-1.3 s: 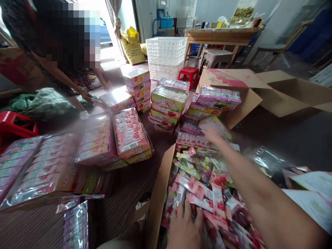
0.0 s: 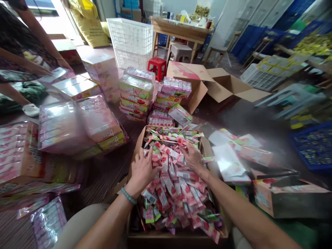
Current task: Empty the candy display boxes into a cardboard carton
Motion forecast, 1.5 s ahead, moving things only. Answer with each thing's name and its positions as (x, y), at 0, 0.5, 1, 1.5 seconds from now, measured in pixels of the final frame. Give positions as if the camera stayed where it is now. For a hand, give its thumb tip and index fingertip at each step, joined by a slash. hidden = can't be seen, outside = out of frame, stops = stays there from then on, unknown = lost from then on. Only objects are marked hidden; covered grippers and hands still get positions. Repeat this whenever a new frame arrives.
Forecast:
left hand: (160, 164)/(150, 148) (167, 182)/(153, 163) (164, 189)/(149, 174) (169, 190)/(154, 167)
right hand: (180, 145)/(180, 143) (175, 164)/(179, 154) (175, 170)/(179, 157) (184, 197)/(187, 175)

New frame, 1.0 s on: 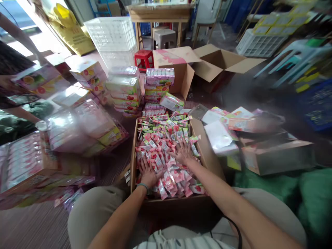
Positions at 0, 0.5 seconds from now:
left hand: (163, 169)/(149, 160) (163, 167)/(148, 151)
right hand: (169, 151)/(172, 141) (178, 171)/(179, 153)

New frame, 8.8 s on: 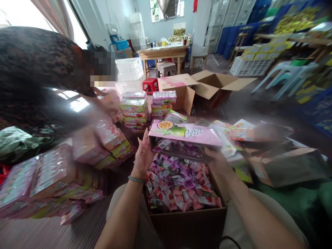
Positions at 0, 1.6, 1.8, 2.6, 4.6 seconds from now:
purple candy display box: (184, 138) (304, 137) (297, 141) stops
bunch of purple candy packets: (179, 163) (173, 163) (172, 164) (169, 173) (174, 167)
left hand: (140, 136)/(151, 128) (182, 172)/(176, 161) (182, 178)/(175, 164) (165, 134)/(167, 130) (161, 165)/(153, 155)
right hand: (201, 146)/(201, 137) (329, 151)/(281, 142) unknown

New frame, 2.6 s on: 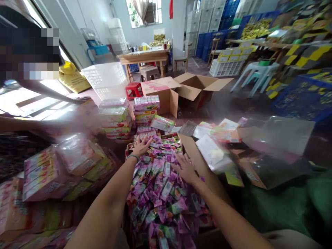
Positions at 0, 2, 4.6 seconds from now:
brown cardboard carton: (169, 197) (169, 197) (159, 186)
bunch of purple candy packets: (158, 190) (162, 183) (158, 157)
left hand: (151, 144)/(153, 139) (148, 181)/(139, 171) (126, 204)/(116, 204)
right hand: (173, 163)/(174, 154) (167, 190)/(164, 171) (196, 177)/(199, 179)

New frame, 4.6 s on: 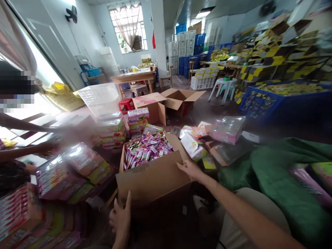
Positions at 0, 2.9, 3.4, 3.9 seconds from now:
brown cardboard carton: (151, 173) (161, 174) (160, 174) (159, 177)
right hand: (178, 163)/(181, 166) (160, 141)/(161, 141) (157, 133)/(161, 134) (167, 149)/(162, 142)

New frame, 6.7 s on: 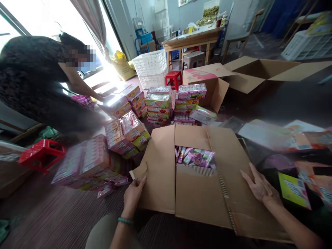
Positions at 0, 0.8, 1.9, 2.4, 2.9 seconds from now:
brown cardboard carton: (192, 173) (202, 173) hidden hidden (187, 176)
left hand: (143, 177)/(138, 182) (191, 177)/(183, 164) unknown
right hand: (244, 170)/(250, 164) (227, 167)/(235, 161) unknown

